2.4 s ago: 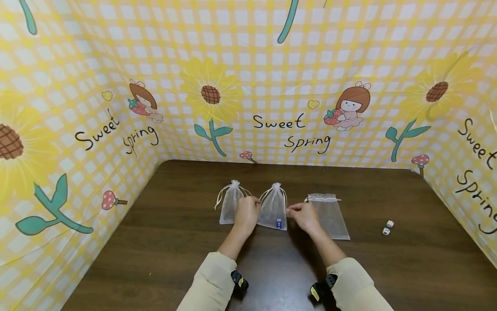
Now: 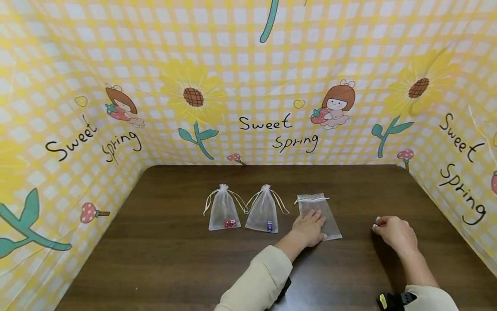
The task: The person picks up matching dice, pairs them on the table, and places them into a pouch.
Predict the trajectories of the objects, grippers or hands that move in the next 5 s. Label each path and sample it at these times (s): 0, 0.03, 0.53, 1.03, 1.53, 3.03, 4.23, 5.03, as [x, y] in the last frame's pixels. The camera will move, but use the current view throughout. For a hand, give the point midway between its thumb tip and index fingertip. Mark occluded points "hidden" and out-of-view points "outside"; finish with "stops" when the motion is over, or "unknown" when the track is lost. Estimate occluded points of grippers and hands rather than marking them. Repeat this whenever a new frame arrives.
white die: [374, 227] [374, 227] [372, 232] [344, 253] [325, 268] stops
white die: [378, 219] [378, 219] [378, 219] [378, 219] [378, 219] [378, 220] [365, 233] [337, 262]
right hand: [364, 224] [363, 224] [361, 233] [333, 252] [316, 266] [369, 215] [353, 233] [327, 262]

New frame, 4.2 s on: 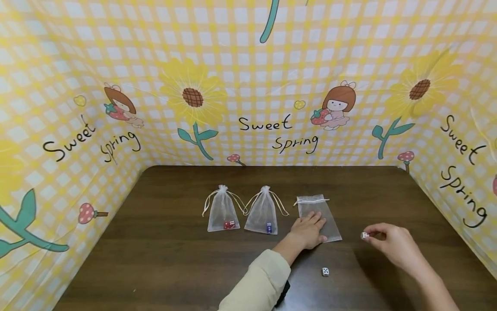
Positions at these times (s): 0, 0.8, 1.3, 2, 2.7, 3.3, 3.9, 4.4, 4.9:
sheer white drawstring pouch: [318, 218] [318, 218] [318, 218] [318, 216] [316, 208] [292, 212] [275, 242] [283, 252] [291, 252]
white die: [365, 236] [338, 265] [333, 269] stops
right hand: [353, 235] [327, 264] [323, 269] [332, 253] [336, 233] [328, 223] [295, 227] [286, 235] [295, 229]

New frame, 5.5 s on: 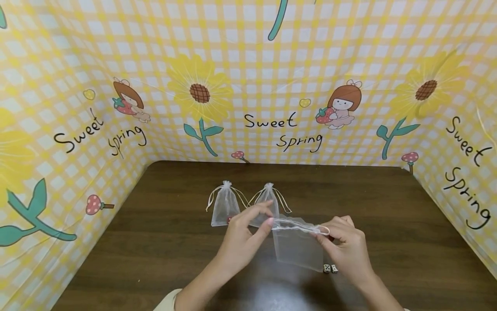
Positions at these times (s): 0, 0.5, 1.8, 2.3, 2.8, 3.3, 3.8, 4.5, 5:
sheer white drawstring pouch: [298, 245] [296, 249] [280, 247] [282, 249] [283, 253] [286, 256] [291, 262] [292, 265] [283, 249]
white die: [334, 268] hidden [335, 267] [337, 261] [340, 237] [338, 216] [320, 216] [299, 247] hidden
left hand: [267, 219] [275, 228] [266, 219] [270, 220] [271, 224] [275, 228] [280, 232] [283, 233] [279, 226]
right hand: [301, 230] [299, 236] [324, 265] [326, 260] [328, 236] [328, 216] [310, 217] [290, 234] [311, 226]

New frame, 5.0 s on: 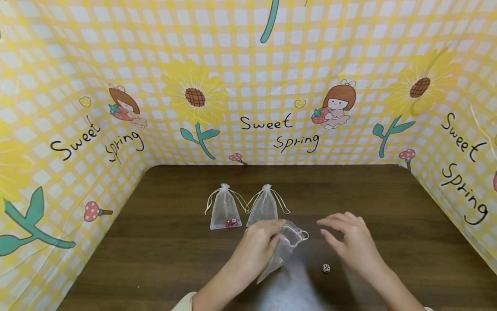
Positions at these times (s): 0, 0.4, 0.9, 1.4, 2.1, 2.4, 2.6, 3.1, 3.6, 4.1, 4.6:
white die: [326, 269] [326, 269] [325, 268] [325, 264] [331, 237] [330, 230] [330, 226] [326, 216] [311, 219] [299, 231] hidden
right hand: [308, 226] [314, 242] [314, 265] [315, 264] [320, 238] [320, 231] [320, 228] [316, 216] [301, 219] [288, 231] [299, 222]

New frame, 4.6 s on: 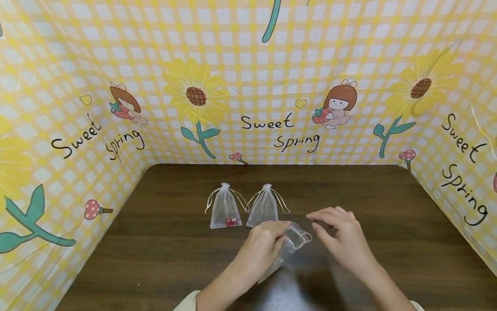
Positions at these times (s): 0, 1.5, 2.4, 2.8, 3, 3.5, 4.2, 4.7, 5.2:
sheer white drawstring pouch: [286, 249] [293, 240] [295, 232] [294, 233] [294, 230] [296, 231] [300, 224] [307, 222] [307, 216]
left hand: [281, 228] [276, 227] [266, 224] [262, 222] [260, 221] [258, 219] [256, 217] [263, 214] [268, 212]
right hand: [300, 221] [311, 220] [323, 213] [326, 211] [328, 211] [335, 210] [348, 205] [354, 200] [346, 198]

